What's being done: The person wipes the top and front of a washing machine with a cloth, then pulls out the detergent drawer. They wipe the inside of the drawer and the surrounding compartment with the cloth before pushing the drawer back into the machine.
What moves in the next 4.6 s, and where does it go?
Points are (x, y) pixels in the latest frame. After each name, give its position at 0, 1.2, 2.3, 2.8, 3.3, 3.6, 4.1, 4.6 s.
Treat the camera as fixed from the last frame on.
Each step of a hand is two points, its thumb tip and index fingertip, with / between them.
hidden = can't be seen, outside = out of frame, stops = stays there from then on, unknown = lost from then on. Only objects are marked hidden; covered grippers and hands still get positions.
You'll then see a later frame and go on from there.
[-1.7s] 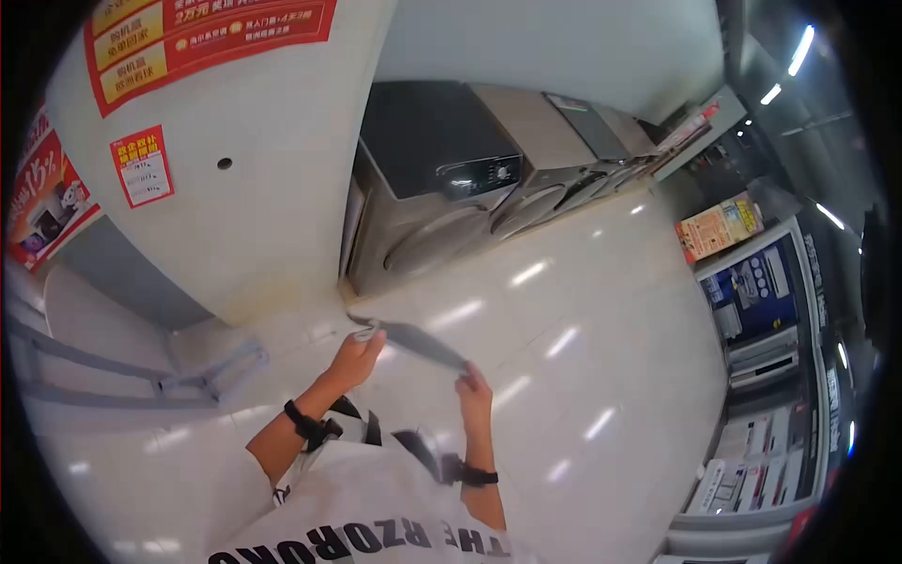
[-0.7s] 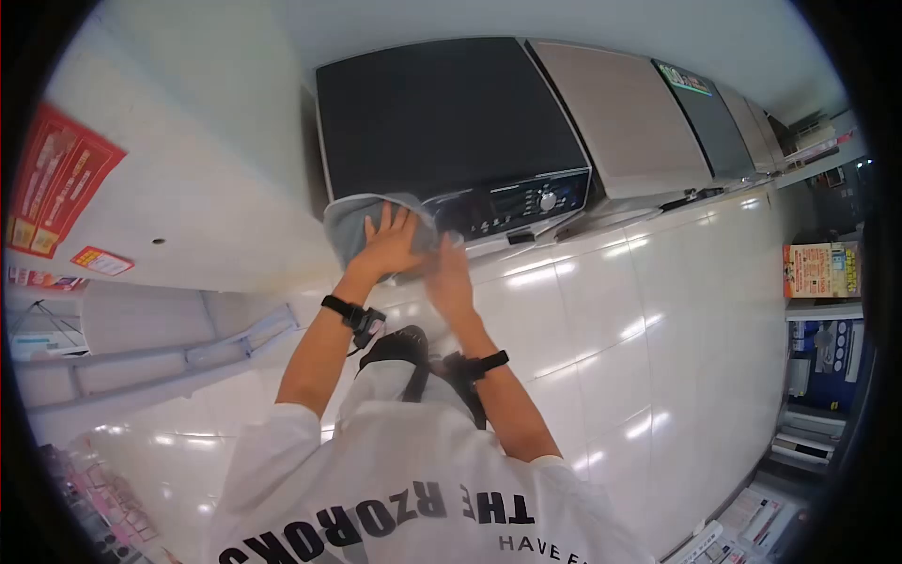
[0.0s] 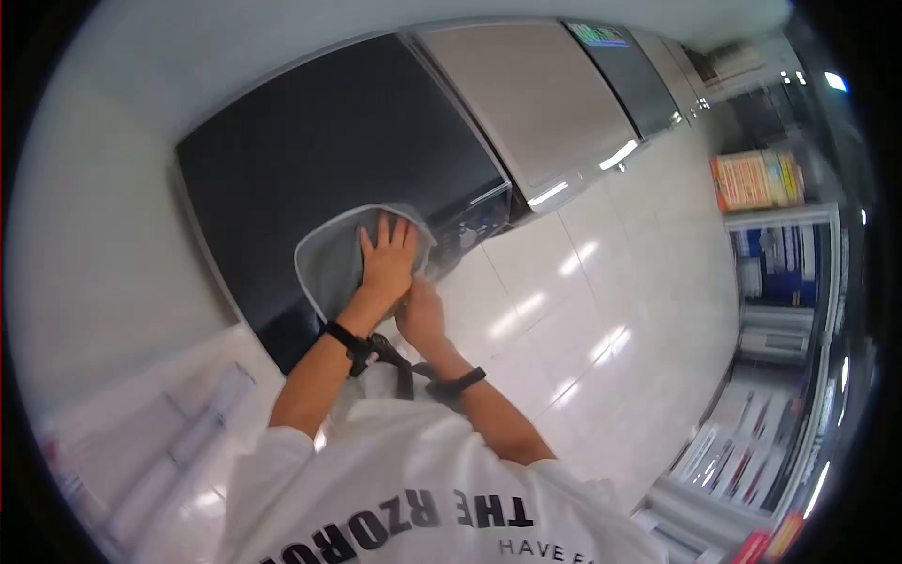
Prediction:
gray cloth with white trim: (364, 262) (372, 260) (327, 294) (341, 280) (363, 260) (343, 278) (321, 297) (356, 272)
left hand: (406, 265)/(412, 224) (418, 259)/(406, 227) (369, 290)/(358, 257) (384, 270)/(377, 243) (410, 263)/(410, 231) (387, 286)/(380, 244) (364, 302)/(353, 259) (393, 269)/(393, 240)
right hand: (404, 296)/(413, 276) (413, 299)/(425, 264) (364, 323)/(374, 292) (381, 308)/(383, 285) (385, 288)/(399, 272) (380, 292)/(392, 280) (357, 322)/(377, 292) (385, 298)/(398, 280)

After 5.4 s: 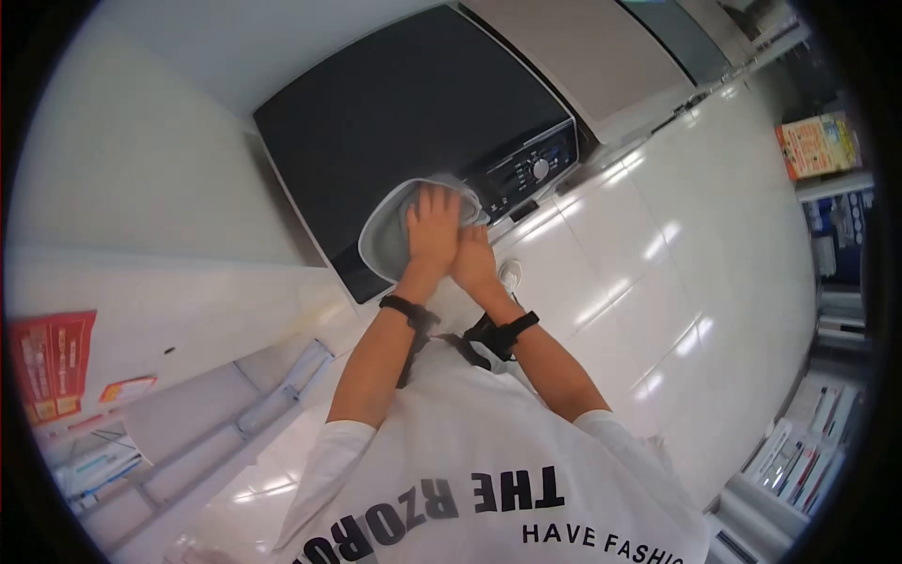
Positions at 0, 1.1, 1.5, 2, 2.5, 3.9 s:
gray cloth with white trim: (419, 227) (355, 277) (361, 282) (357, 268) (358, 278) (351, 200)
left hand: (454, 226)/(453, 192) (380, 298)/(357, 272) (386, 300)/(370, 278) (379, 279)/(363, 251) (392, 304)/(358, 259) (373, 172)/(336, 163)
right hand: (448, 251)/(458, 232) (394, 292)/(384, 268) (402, 304)/(400, 289) (396, 278)/(388, 255) (405, 287)/(384, 250) (408, 253)/(390, 221)

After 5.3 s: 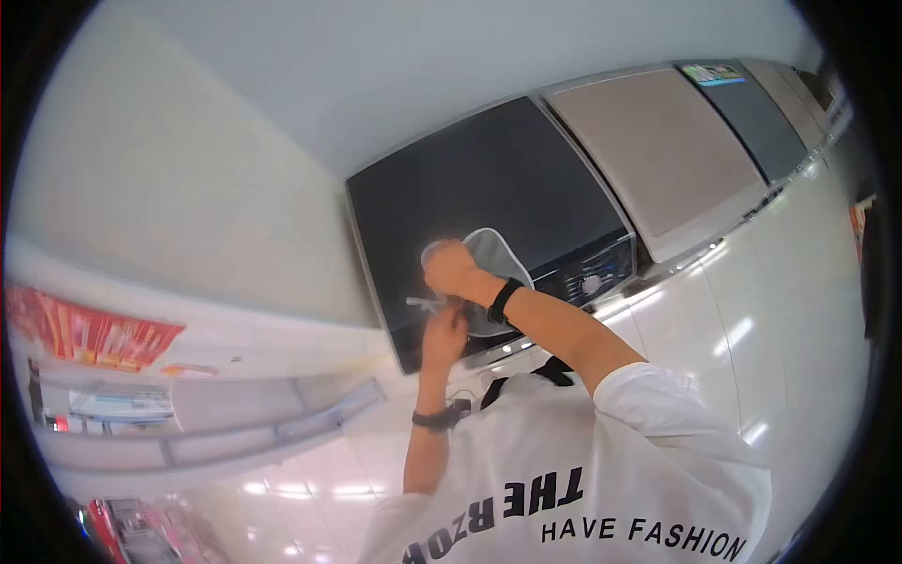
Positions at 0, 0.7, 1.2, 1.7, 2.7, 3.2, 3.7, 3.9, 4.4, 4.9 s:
gray cloth with white trim: (479, 279) (491, 257) (600, 216) (509, 275) (482, 298) (487, 306) (501, 298) (486, 306) (507, 296) (509, 296)
left hand: (463, 319)/(462, 307) (476, 251)/(465, 240) (590, 222)/(580, 208) (477, 276)/(479, 261) (456, 303)/(434, 292) (459, 322)/(448, 307) (461, 322)/(443, 304) (440, 330)/(421, 313) (487, 315)/(477, 290) (482, 316)/(470, 291)
right hand: (430, 276)/(439, 269) (481, 254)/(483, 229) (593, 218)/(597, 193) (508, 274)/(512, 245) (500, 320)/(500, 302) (505, 322)/(508, 305) (519, 305)/(525, 287) (508, 312)/(514, 294) (528, 306)/(529, 293) (531, 300)/(534, 285)

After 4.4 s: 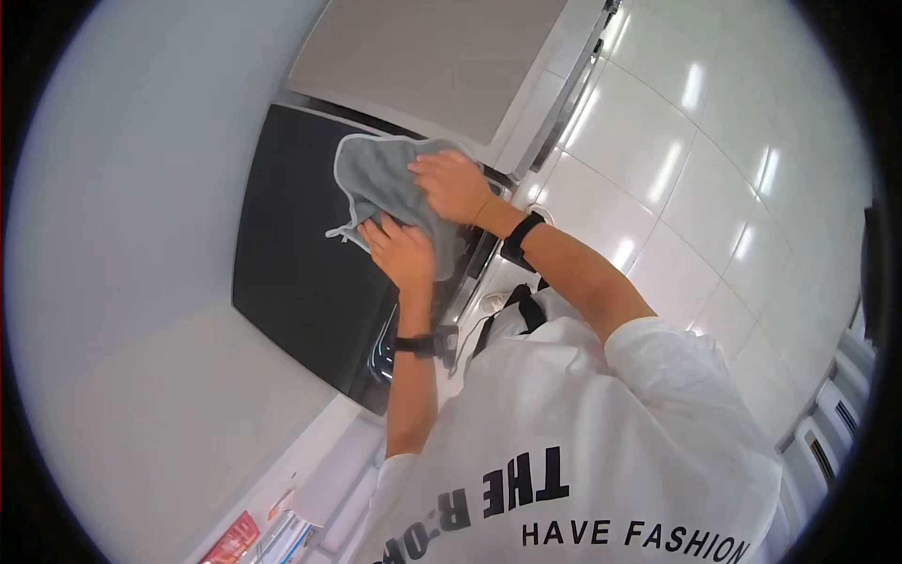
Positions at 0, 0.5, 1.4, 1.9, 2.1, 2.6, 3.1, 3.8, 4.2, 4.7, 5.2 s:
gray cloth with white trim: (406, 199) (408, 197) (379, 286) (367, 277) (384, 220) (409, 152) (401, 176) (371, 349) (386, 308) (403, 244) (405, 235)
left hand: (404, 227)/(379, 213) (401, 232)/(375, 219) (402, 368)/(397, 359) (383, 293)/(365, 291) (403, 238)/(382, 233) (428, 161)/(405, 151) (427, 204)/(405, 195) (391, 371)/(397, 369) (368, 360)/(354, 367) (470, 296)/(482, 288) (507, 308)/(502, 311)
right hand: (430, 193)/(421, 182) (430, 185)/(421, 172) (391, 264)/(375, 252) (396, 263)/(379, 250) (417, 204)/(402, 188) (445, 152)/(430, 139) (432, 169)/(420, 151) (382, 341)/(369, 339) (407, 285)/(392, 281) (435, 212)/(422, 209) (438, 207)/(428, 204)

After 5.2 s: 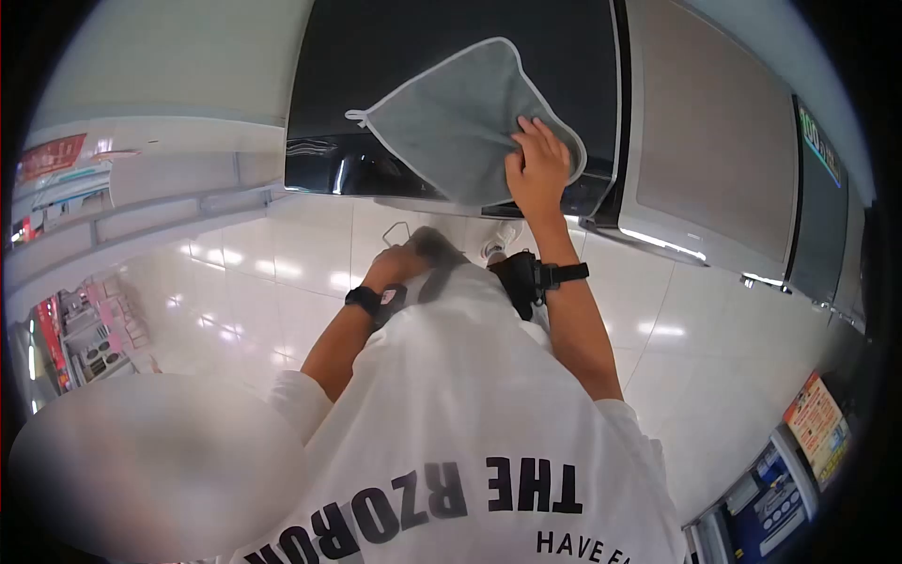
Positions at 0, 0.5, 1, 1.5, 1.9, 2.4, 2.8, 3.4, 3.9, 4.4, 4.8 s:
gray cloth with white trim: (472, 124) (446, 117) (346, 133) (369, 126) (503, 125) (531, 116) (518, 111) (468, 121) (475, 118) (553, 133) (498, 121)
left hand: (427, 259)/(419, 252) (409, 252)/(380, 245) (365, 250)/(349, 248) (381, 231)/(376, 223) (428, 238)/(415, 226) (447, 240)/(427, 240) (434, 243)/(421, 241) (408, 199)/(421, 199) (458, 137)/(458, 117) (538, 176)/(542, 149) (487, 154)/(483, 126)
right hand: (520, 153)/(519, 140) (492, 135)/(489, 123) (380, 130)/(374, 122) (409, 142)/(405, 129) (554, 164)/(554, 148) (573, 156)/(574, 137) (558, 140)/(559, 122) (509, 147)/(514, 123) (528, 156)/(537, 135) (603, 182)/(615, 160) (537, 152)/(542, 124)

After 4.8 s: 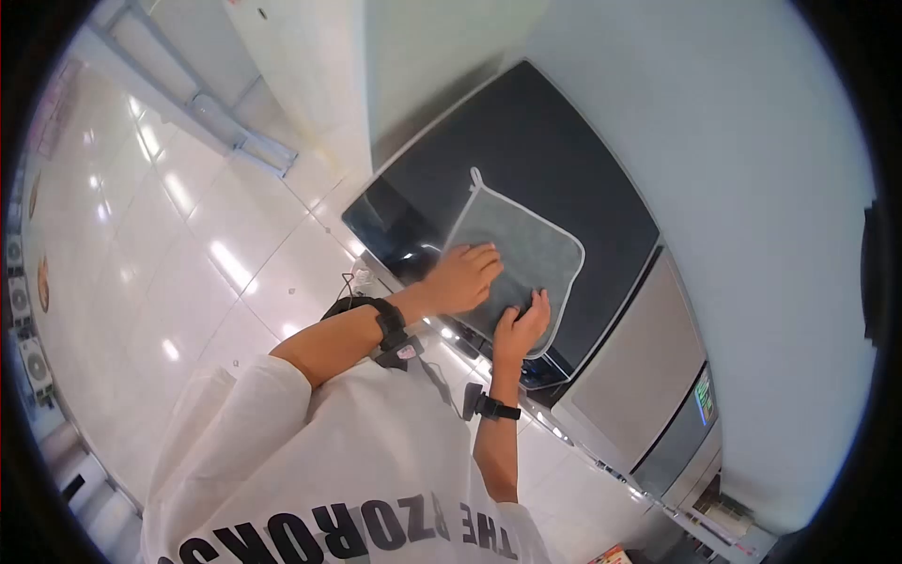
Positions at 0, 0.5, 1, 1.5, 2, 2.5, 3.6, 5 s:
gray cloth with white trim: (509, 268) (424, 195) (438, 222) (472, 232) (461, 231) (466, 222) (392, 156) (411, 166)
left hand: (483, 288)/(498, 265) (421, 211)/(424, 194) (435, 237)/(432, 226) (466, 257)/(461, 243) (458, 254)/(457, 242) (453, 245)/(457, 236) (375, 165)/(385, 146) (391, 173)/(402, 150)
right hand: (516, 309)/(537, 293) (441, 230)/(442, 222) (436, 241)/(446, 244) (467, 251)/(476, 257) (468, 265)/(472, 261) (475, 249)/(476, 246) (414, 187)/(417, 187) (436, 204)/(439, 200)

